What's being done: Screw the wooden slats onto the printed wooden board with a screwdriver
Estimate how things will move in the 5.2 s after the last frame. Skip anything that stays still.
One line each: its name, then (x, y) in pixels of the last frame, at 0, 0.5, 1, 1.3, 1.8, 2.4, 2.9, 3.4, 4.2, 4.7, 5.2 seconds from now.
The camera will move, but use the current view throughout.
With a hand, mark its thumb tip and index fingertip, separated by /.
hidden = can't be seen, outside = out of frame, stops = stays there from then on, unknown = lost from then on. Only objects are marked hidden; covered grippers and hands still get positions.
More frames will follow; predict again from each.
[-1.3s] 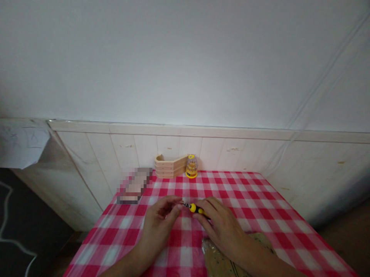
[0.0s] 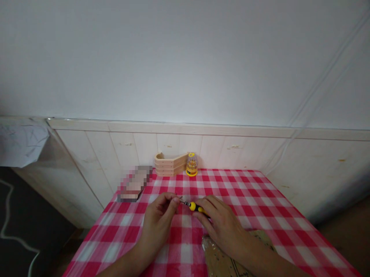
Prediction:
left hand: (180, 197)/(179, 201) (179, 201)/(180, 199) (179, 199)/(180, 204) (179, 198)/(179, 204) (178, 198)/(178, 204) (171, 193)/(174, 190) (168, 212)/(170, 218) (177, 199)/(181, 198) (178, 204)/(182, 208) (176, 200)/(178, 207) (177, 200)/(179, 206)
right hand: (197, 213)/(192, 206) (197, 213)/(192, 206) (196, 213)/(192, 205) (196, 213)/(192, 206) (197, 212)/(193, 206) (198, 211)/(194, 205) (199, 207)/(196, 204) (202, 205)/(197, 201) (202, 206)/(195, 204) (198, 209)/(196, 212) (199, 207)/(197, 207)

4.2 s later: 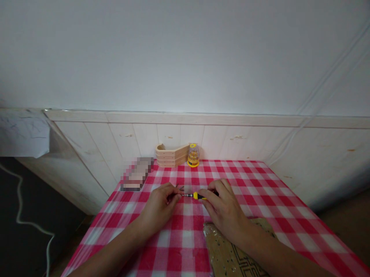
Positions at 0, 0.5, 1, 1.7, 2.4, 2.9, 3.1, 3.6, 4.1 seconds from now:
yellow and black screwdriver: (199, 196) (198, 197) (199, 195) (203, 190) (203, 190) (203, 189) (204, 189) (204, 190) (209, 185)
left hand: (180, 193)/(184, 197) (178, 190)/(180, 196) (179, 190)/(181, 195) (173, 188)/(174, 185) (180, 179)/(181, 181) (170, 184)/(173, 181) (170, 187)/(179, 185) (176, 181)/(180, 183) (174, 168)/(176, 169)
right hand: (204, 196)/(197, 193) (199, 198)/(198, 201) (201, 196)/(198, 196) (203, 192)/(202, 191) (203, 192)/(202, 191) (203, 191)/(202, 191) (203, 190)/(202, 191) (204, 191)/(203, 190) (206, 184)/(205, 186)

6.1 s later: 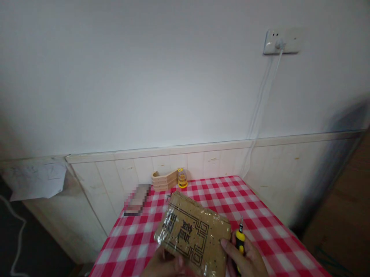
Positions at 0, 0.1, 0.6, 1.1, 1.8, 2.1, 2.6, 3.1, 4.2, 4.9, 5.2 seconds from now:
yellow and black screwdriver: hidden (243, 233) (223, 214) (222, 216) (227, 209) (233, 206) (235, 226) (226, 220) (229, 215) (225, 222) (224, 214)
printed wooden board in plastic wrap: (193, 235) (200, 241) (194, 229) (196, 227) stops
curved wooden slat with holes: (165, 176) (165, 176) (165, 176) (165, 176) (165, 176) (165, 176) (165, 176) (165, 176) (168, 220) (173, 222) (176, 217)
left hand: (182, 255)/(191, 239) (175, 246)/(182, 236) (179, 241)/(177, 217) (178, 239)/(177, 223) (179, 236)/(175, 223) (176, 233)/(173, 223) (169, 218)/(168, 218) (158, 190)/(158, 191) (174, 214)/(166, 223) (179, 222)/(172, 227) (181, 219)/(173, 223)

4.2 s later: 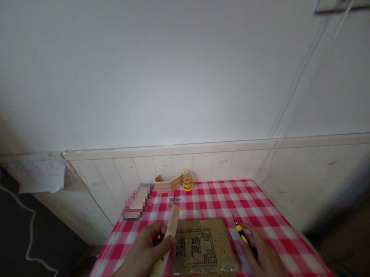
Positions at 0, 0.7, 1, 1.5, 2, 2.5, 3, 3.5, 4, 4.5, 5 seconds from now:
yellow and black screwdriver: (243, 235) (238, 243) (238, 239) (238, 244) (238, 251) stops
curved wooden slat with holes: (168, 238) (175, 240) (177, 238) (181, 220) (196, 236) (197, 225) (194, 231) (192, 236) (187, 238) (184, 242) (183, 239)
left hand: (176, 232)/(166, 241) (181, 242)/(173, 246) (183, 245)/(174, 244) (182, 233)/(178, 239) (195, 256)/(197, 251) (187, 253)/(188, 231) (189, 237)/(189, 229) (186, 232)/(183, 220) (189, 241)/(185, 221) stops
right hand: (241, 237)/(238, 222) (236, 245)/(230, 234) (233, 238)/(227, 231) (206, 231)/(203, 228) (204, 232)/(204, 238) (207, 210)/(208, 209) (197, 209)/(199, 213) (198, 211)/(199, 214) (191, 211)/(194, 217) (188, 216)/(193, 223) (193, 206)/(191, 208)

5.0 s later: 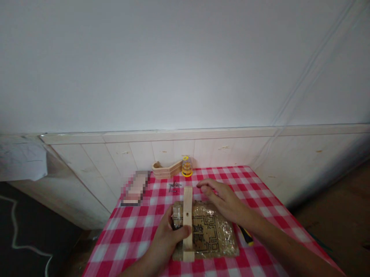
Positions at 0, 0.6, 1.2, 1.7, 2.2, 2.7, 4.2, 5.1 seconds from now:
right hand: (199, 191)/(196, 193) (189, 201)/(190, 205) (191, 206)/(188, 202) (187, 206)/(186, 208) stops

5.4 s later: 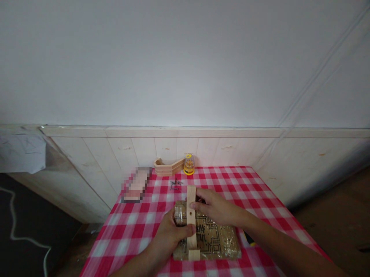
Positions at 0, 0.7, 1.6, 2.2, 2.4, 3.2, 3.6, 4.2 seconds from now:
right hand: (191, 204)/(192, 206) (189, 201)/(192, 199) (188, 202)/(190, 204) (187, 204)/(187, 204) (188, 208)/(186, 207) (190, 215)/(185, 209) (189, 210)/(187, 207) (190, 205)/(190, 205)

